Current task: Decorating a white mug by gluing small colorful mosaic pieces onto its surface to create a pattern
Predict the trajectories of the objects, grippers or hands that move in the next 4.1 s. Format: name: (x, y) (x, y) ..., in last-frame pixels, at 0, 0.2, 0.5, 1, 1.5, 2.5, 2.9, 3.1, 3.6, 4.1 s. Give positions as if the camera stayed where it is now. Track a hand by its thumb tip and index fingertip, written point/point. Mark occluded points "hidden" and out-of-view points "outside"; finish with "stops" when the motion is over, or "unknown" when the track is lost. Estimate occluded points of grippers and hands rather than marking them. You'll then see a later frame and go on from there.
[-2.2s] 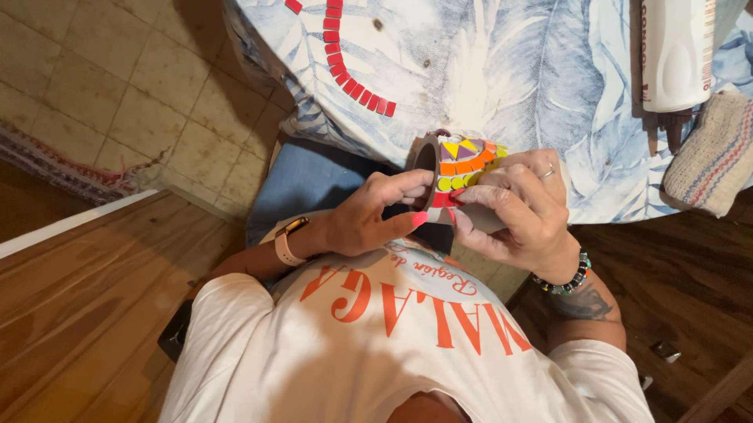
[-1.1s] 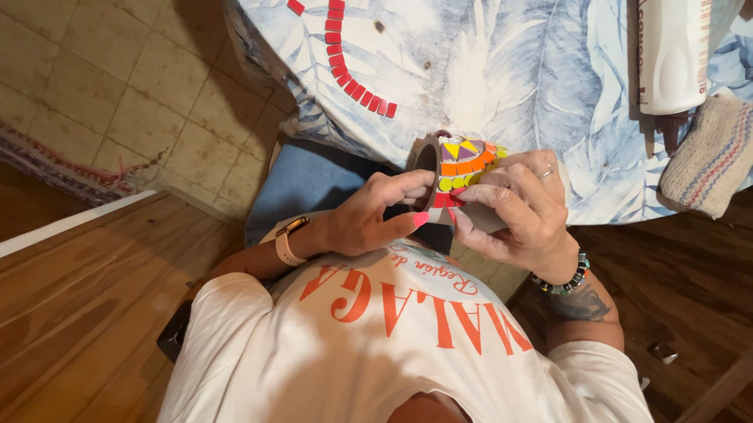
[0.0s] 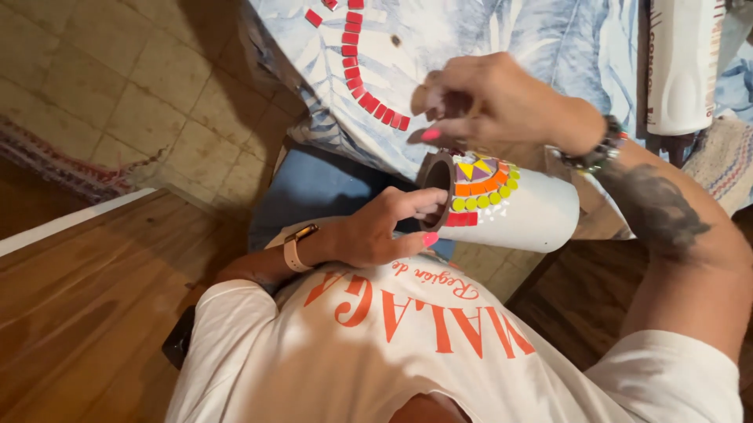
small red mosaic tile: (405, 123) (404, 124) (470, 98) (526, 221) (495, 222) (488, 220) (489, 220) (489, 220) (490, 220) (484, 220)
right hand: (428, 138)/(430, 111) (400, 140)/(420, 111) (468, 105)/(483, 86) (529, 227)/(536, 222) (492, 227)/(497, 216) (486, 230)/(495, 212) (488, 228)/(497, 212) (487, 228)/(497, 213) (489, 230)/(501, 213) (476, 231)/(489, 214)

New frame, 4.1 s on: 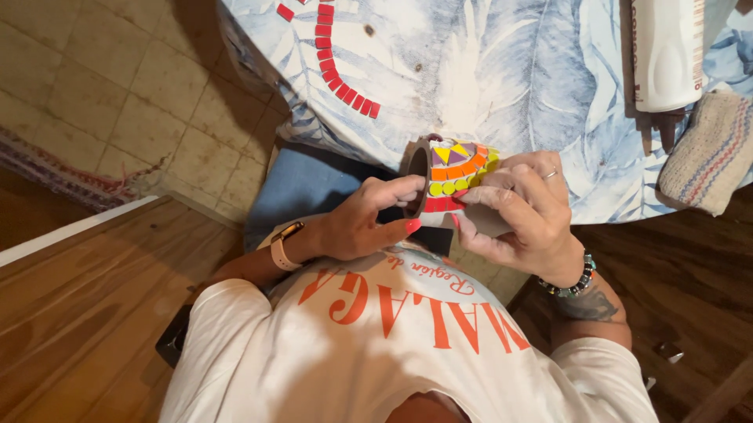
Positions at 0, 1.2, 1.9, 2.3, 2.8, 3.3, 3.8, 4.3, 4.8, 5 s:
white mug with mosaic pattern: (480, 188) (480, 187) (479, 189) (480, 191) (480, 191) (486, 192) (484, 192) (482, 196) (491, 185) (493, 180)
small red mosaic tile: (449, 203) (450, 202) (451, 211) (450, 212) (451, 212) (451, 212) (454, 213) (451, 215) (454, 192) (455, 187)
small red mosaic tile: (459, 202) (459, 202) (461, 208) (460, 210) (459, 210) (460, 210) (463, 212) (461, 214) (465, 192) (466, 187)
small red mosaic tile: (374, 110) (374, 110) (374, 110) (374, 110) (374, 110) (374, 110) (374, 110) (418, 98) (542, 190) (503, 201)
left hand: (420, 229)/(438, 186) (420, 228)/(439, 188) (415, 230)/(427, 204) (414, 230)/(423, 210) (415, 230)/(427, 207) (413, 232)/(416, 214) (422, 238)/(418, 215) (422, 237)/(420, 217) (424, 210)/(427, 189) (423, 204)/(436, 178)
right hand: (456, 215)/(468, 198) (455, 212)/(465, 199) (462, 219)/(479, 200) (461, 220)/(475, 204) (461, 220)/(475, 206) (567, 192)/(576, 185) (399, 131)/(400, 100) (426, 103)/(430, 83) (542, 193)/(553, 177) (502, 210)/(508, 190)

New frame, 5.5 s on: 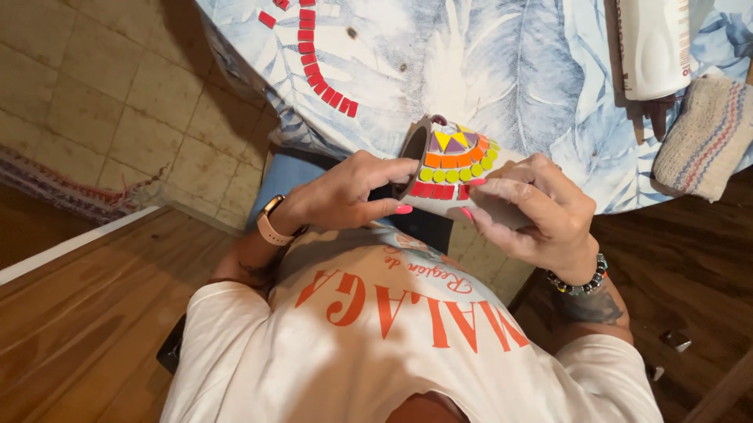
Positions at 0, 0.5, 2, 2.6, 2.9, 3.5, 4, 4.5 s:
small red mosaic tile: (464, 192) (461, 194) (459, 195) (459, 194) (458, 195) (456, 196) (456, 199) (449, 197)
left hand: (407, 203)/(420, 184) (406, 204)/(427, 178) (408, 207)/(431, 174) (406, 204)/(433, 169) (406, 205)/(431, 173) (406, 207)/(430, 176) (405, 206)/(431, 174) (406, 204)/(425, 186)
right hand: (469, 204)/(478, 184) (467, 201)/(474, 190) (466, 203)/(477, 183) (469, 210)/(470, 205) (468, 212)/(467, 203) (460, 202)/(469, 192) (455, 211)/(466, 193) (447, 205)/(455, 195)

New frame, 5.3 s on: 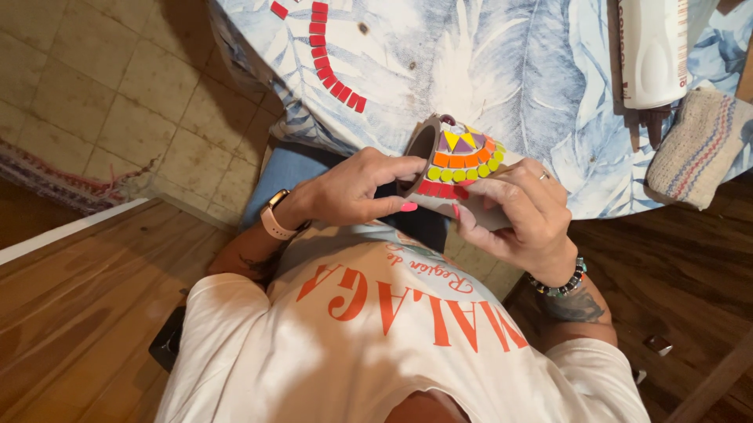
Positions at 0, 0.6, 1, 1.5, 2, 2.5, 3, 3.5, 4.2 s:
small red mosaic tile: (460, 192) (446, 192) (448, 192) (448, 191) (449, 191) (449, 191) (440, 192) (441, 193) (459, 201)
left hand: (411, 201)/(440, 168) (411, 200)/(438, 168) (413, 203)/(439, 170) (413, 203)/(436, 172) (414, 203)/(437, 172) (414, 203)/(437, 173) (409, 204)/(435, 175) (408, 207)/(437, 172) (408, 211)/(428, 185)
right hand: (458, 201)/(469, 188) (440, 203)/(454, 189) (442, 199)/(456, 188) (443, 198)/(456, 187) (443, 196)/(457, 186) (442, 200)/(460, 186) (430, 201)/(447, 187) (429, 201)/(447, 189) (369, 123)/(371, 103)

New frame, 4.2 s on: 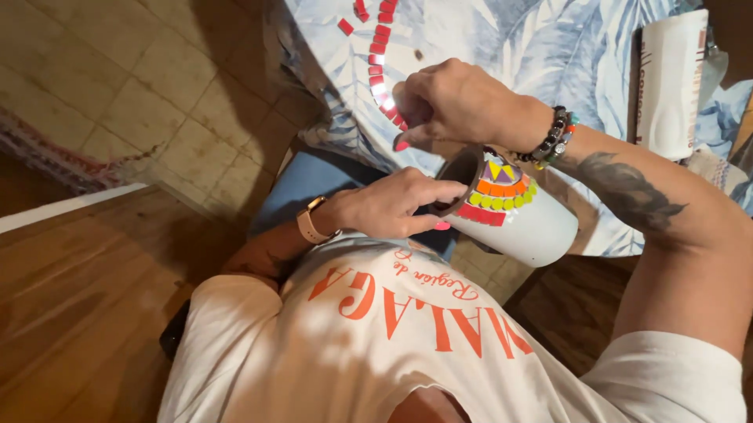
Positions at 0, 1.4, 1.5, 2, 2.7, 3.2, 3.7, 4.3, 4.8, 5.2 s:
white mug with mosaic pattern: (511, 208) (528, 193) (521, 189) stops
small red mosaic tile: (482, 216) (503, 187) (497, 184) (495, 188) stops
small red mosaic tile: (491, 219) (511, 192) (504, 190) stops
small red mosaic tile: (499, 220) (519, 198) (512, 196) stops
small red mosaic tile: (404, 127) (566, 214) (564, 214) (537, 199) (533, 199) stops
left hand: (448, 224)/(469, 201) (500, 230)/(508, 168) (496, 227)/(502, 169) (497, 227)/(499, 173) (494, 222)/(498, 172) (494, 221)/(500, 171) (496, 222)/(500, 172) (496, 220)/(501, 171) (491, 218)/(498, 172) (490, 218)/(496, 174)
right hand: (415, 137)/(421, 118) (558, 222)/(577, 216) (554, 221)/(575, 215) (535, 210)/(546, 196) (530, 206)/(546, 198) (528, 207)/(544, 199) (530, 206)/(546, 199) (527, 210)/(551, 197) (526, 207)/(544, 200) (527, 205)/(543, 200)

